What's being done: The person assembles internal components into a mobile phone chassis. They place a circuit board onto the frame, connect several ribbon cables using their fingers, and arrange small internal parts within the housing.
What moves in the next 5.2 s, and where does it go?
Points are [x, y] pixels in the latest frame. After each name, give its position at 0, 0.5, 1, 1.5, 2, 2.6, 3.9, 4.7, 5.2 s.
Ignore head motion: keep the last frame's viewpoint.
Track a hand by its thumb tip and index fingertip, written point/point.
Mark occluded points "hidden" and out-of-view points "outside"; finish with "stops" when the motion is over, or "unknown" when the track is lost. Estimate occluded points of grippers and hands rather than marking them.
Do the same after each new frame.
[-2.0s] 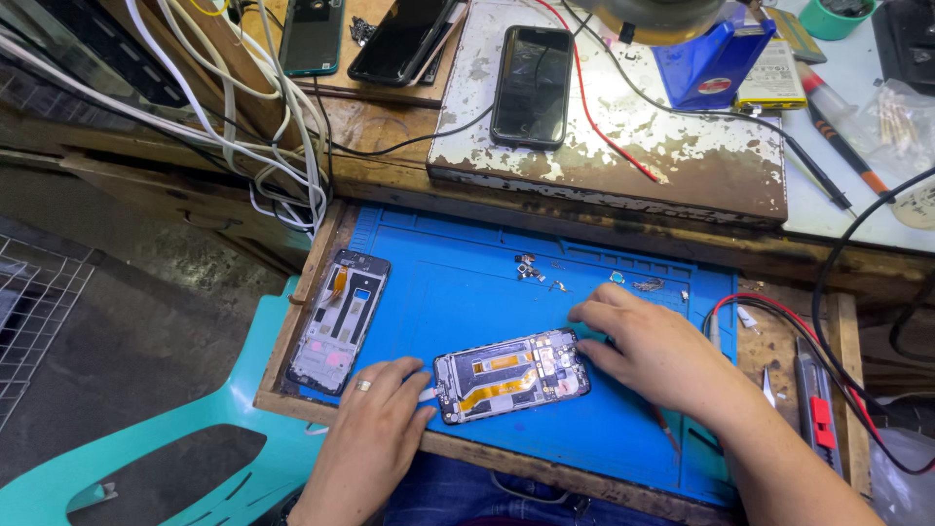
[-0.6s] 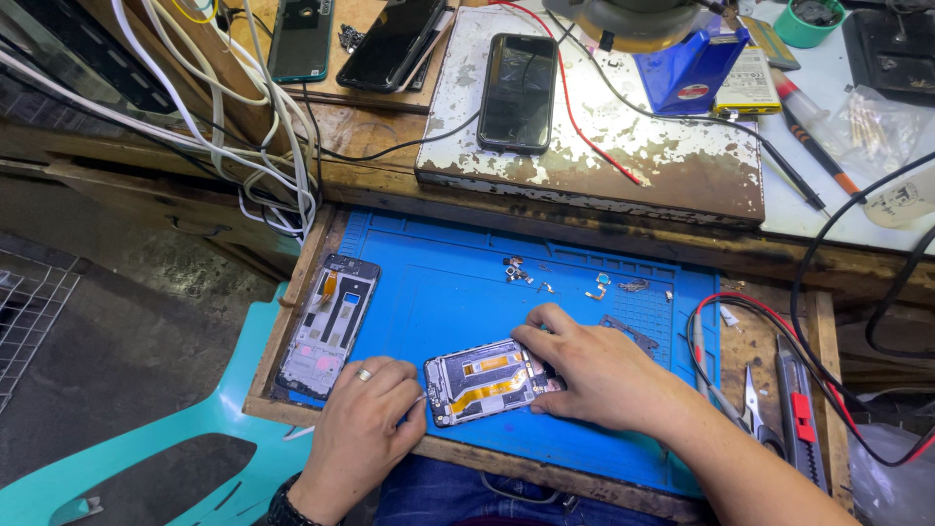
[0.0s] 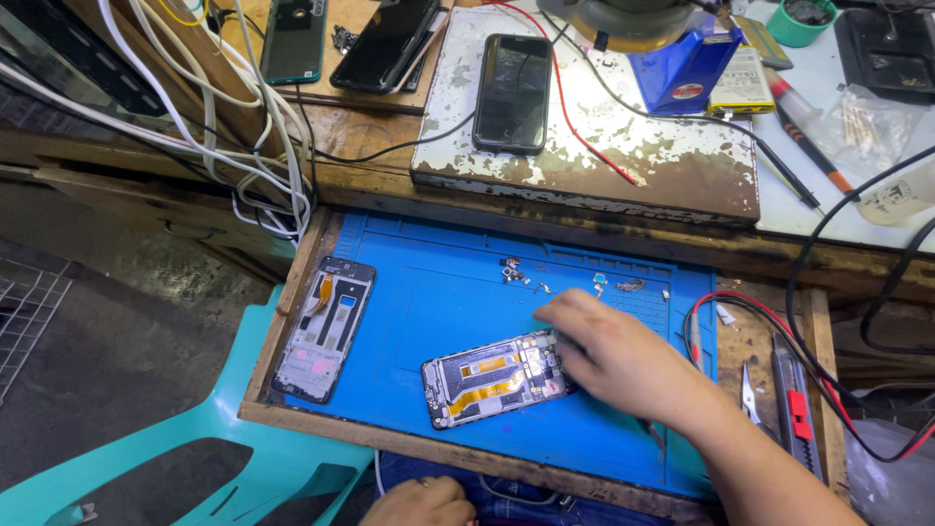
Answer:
open phone chassis with circuit board and orange ribbon cables: [497, 378] [506, 378] [499, 378] [500, 382] [497, 386] [495, 364] [503, 379] [508, 370] [541, 385]
craft knife with brown wooden handle: [653, 432] [653, 432] [653, 432] [616, 402] [545, 316] [601, 326] [621, 325] [669, 323] [791, 327]
white charging cable: [441, 457] [457, 500] stops
left hand: outside/[461, 520] [488, 432]/[469, 350] [479, 428]/[465, 347] [471, 433]/[454, 354] [474, 437]/[458, 367] [461, 397]/[436, 371] [479, 430]/[464, 365] [553, 410]/[556, 367] [552, 441]/[558, 381]
right hand: [561, 352]/[537, 317] [607, 308]/[595, 265] [660, 423]/[665, 403] [637, 410]/[654, 398] [565, 325]/[566, 308] [596, 334]/[596, 314] [588, 337]/[585, 326] [605, 331]/[603, 320] [675, 326]/[663, 321]

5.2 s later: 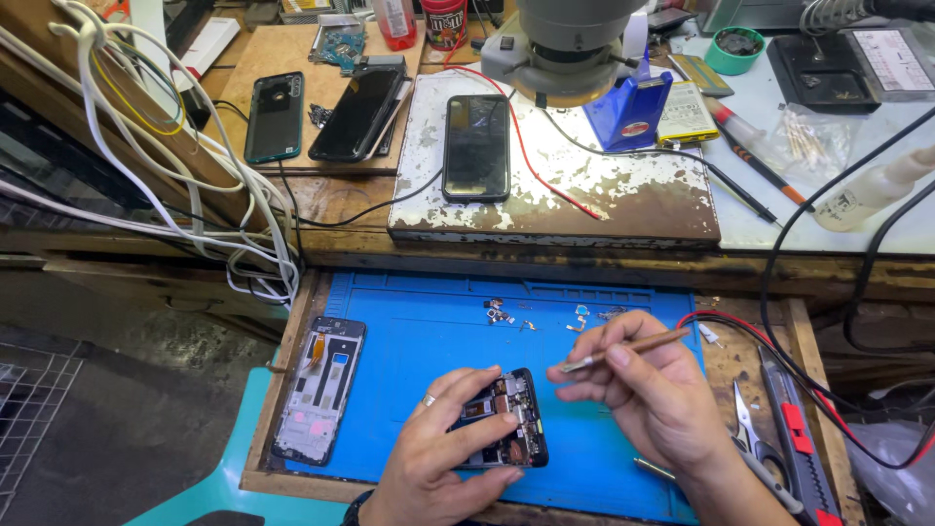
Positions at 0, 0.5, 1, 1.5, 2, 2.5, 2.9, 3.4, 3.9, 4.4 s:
open phone chassis with circuit board and orange ribbon cables: [500, 419] [494, 414] [478, 404] [475, 407] [468, 402] [458, 414] [459, 415] [454, 421] [459, 433] [467, 431]
craft knife with brown wooden handle: [625, 349] [605, 372] [609, 377] [602, 378] [594, 379] [576, 363] [561, 364] [553, 367] [533, 391] [530, 394]
left hand: [518, 474]/[512, 415] [515, 473]/[505, 411] [486, 453]/[471, 374] [462, 424]/[462, 360] [494, 455]/[477, 393] [500, 459]/[504, 409] [465, 457]/[453, 392] [435, 467]/[410, 394] [459, 484]/[428, 404] [470, 488]/[426, 393]
right hand: [618, 348]/[607, 343] [593, 377]/[582, 370] [599, 383]/[584, 371] [583, 385]/[574, 373] [575, 386]/[566, 372] [551, 370]/[542, 361] [539, 372]/[533, 361] [534, 376]/[526, 371] [507, 397]/[504, 390] [503, 400]/[500, 388]

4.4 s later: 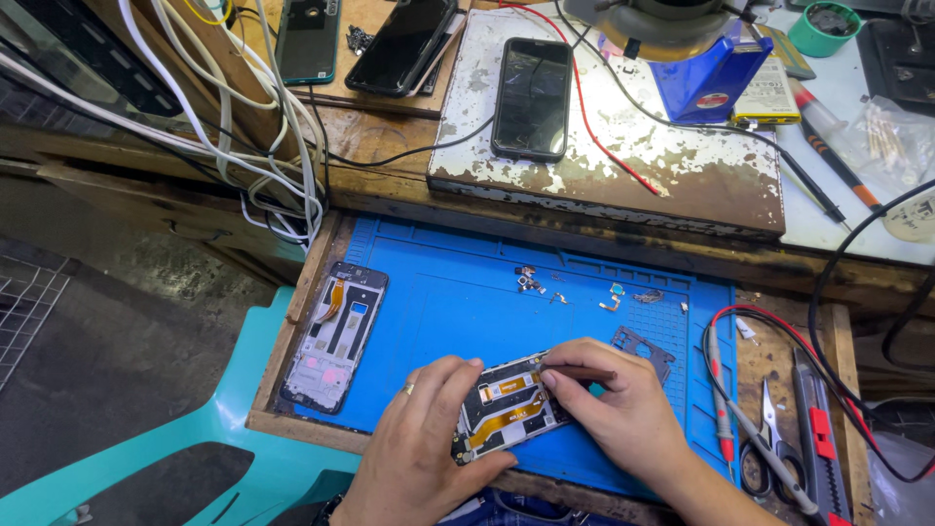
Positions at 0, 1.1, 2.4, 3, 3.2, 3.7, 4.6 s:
open phone chassis with circuit board and orange ribbon cables: [514, 405] [528, 401] stops
craft knife with brown wooden handle: [579, 374] [551, 394] [551, 391] [554, 381] [550, 386] stops
right hand: [549, 376]/[545, 364] [531, 397]/[531, 382] [530, 400]/[523, 384] [536, 401]/[526, 386] [531, 411]/[523, 398] stops

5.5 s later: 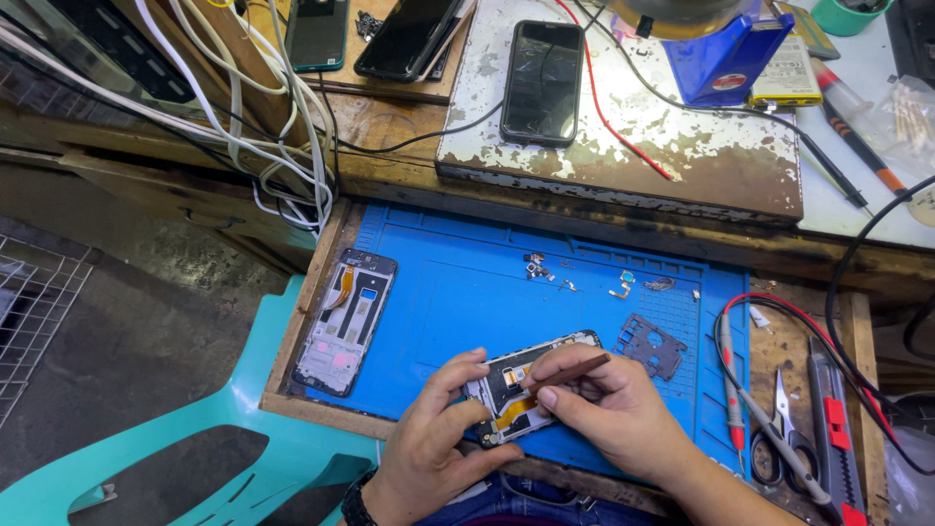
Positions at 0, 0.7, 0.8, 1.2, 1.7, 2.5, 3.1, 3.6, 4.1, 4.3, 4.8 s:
craft knife with brown wooden handle: [567, 374] [562, 384] [560, 385] [611, 376] [629, 451] [613, 449] [596, 448] stops
silver precision screwdriver: [717, 464] [717, 464] [717, 464] [717, 464] [717, 464] [581, 416] [499, 413] [496, 414] [474, 421] stops
left hand: [519, 460]/[487, 419] [519, 460]/[478, 380] [518, 460]/[477, 380] [511, 455]/[472, 381] [511, 450]/[480, 372] [515, 482]/[485, 387] [508, 481]/[462, 391] stops
right hand: [546, 396]/[536, 378] [541, 406]/[531, 390] [539, 407]/[529, 389] [600, 417]/[606, 386] [654, 478]/[652, 449] [590, 436]/[619, 382] [506, 430]/[509, 386] [506, 429]/[507, 388] [490, 437]/[479, 406] [478, 431]/[468, 395] [474, 435]/[476, 400]

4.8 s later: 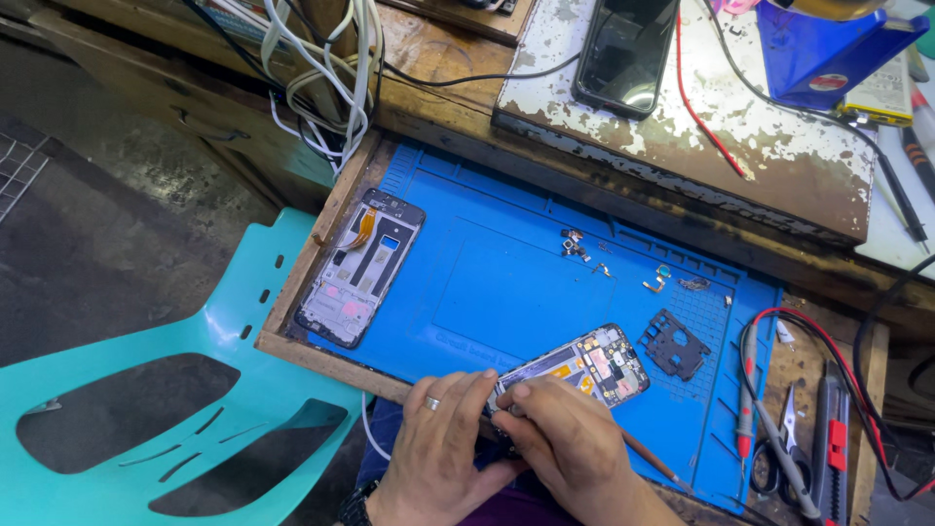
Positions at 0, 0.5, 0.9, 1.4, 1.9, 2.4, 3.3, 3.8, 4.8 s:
open phone chassis with circuit board and orange ribbon cables: [570, 386] [567, 387] [566, 384] [568, 388] [569, 386] [566, 386] [566, 388] [563, 360] [566, 349]
silver precision screwdriver: [514, 409] [552, 425] [545, 425] [542, 430] [537, 433] [507, 432] hidden hidden [699, 459]
left hand: [516, 465]/[490, 376] [521, 466]/[489, 373] [517, 463]/[489, 377] [516, 465]/[491, 377] [514, 464]/[490, 378] [511, 458]/[489, 374] [537, 472]/[512, 358] [527, 409]/[538, 309] [538, 318]/[540, 275]
right hand: [501, 421]/[519, 388] [543, 440]/[581, 395] [527, 439]/[564, 398] [520, 440]/[555, 402] [516, 442]/[551, 410] [497, 447]/[518, 425] [683, 428]/[683, 390] [635, 454]/[642, 423] [719, 324]/[723, 301]

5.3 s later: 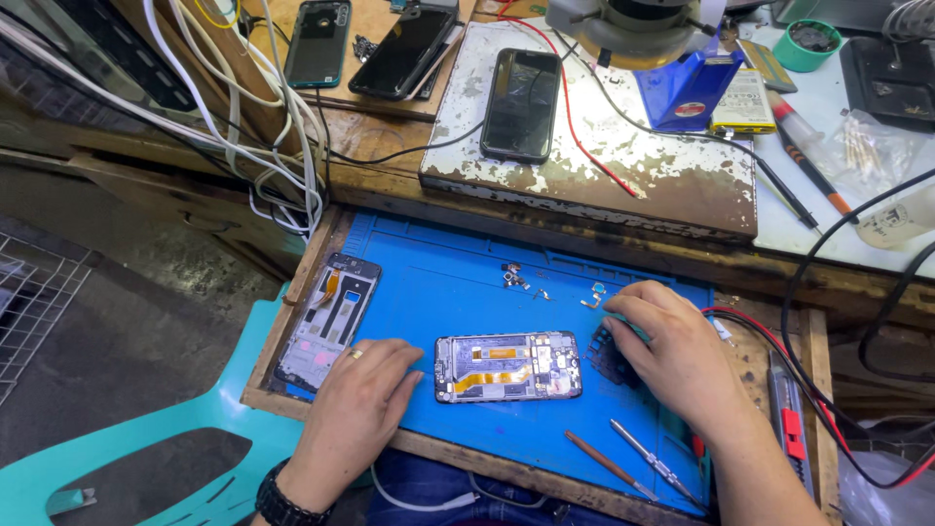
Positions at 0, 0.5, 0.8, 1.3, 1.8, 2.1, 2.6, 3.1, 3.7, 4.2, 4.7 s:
small black camera module: [511, 278] [511, 278] [511, 278] [511, 278] [511, 278] [511, 278] [515, 280] [536, 294] [579, 322] [594, 326] [584, 339]
small black and copper phone component: [510, 267] [510, 267] [510, 267] [510, 269] [498, 270] [486, 274] hidden hidden [485, 272] stops
left hand: [418, 377]/[416, 354] [477, 308]/[477, 296] [501, 278]/[501, 271] [505, 271]/[502, 269] [491, 276]/[486, 275] [480, 278]/[482, 270] [507, 283]/[506, 276] [534, 293]/[533, 286] [572, 314]/[576, 302] [544, 370]/[548, 328] [540, 389]/[548, 333]
right hand: [611, 327]/[612, 311] [610, 326]/[609, 310] [610, 324]/[609, 310] [603, 322]/[602, 309] [599, 323]/[599, 308] [596, 325]/[595, 310] [594, 327]/[595, 314] [591, 324]/[589, 307] [587, 329]/[584, 317] [597, 326]/[586, 314] [587, 339]/[582, 330]

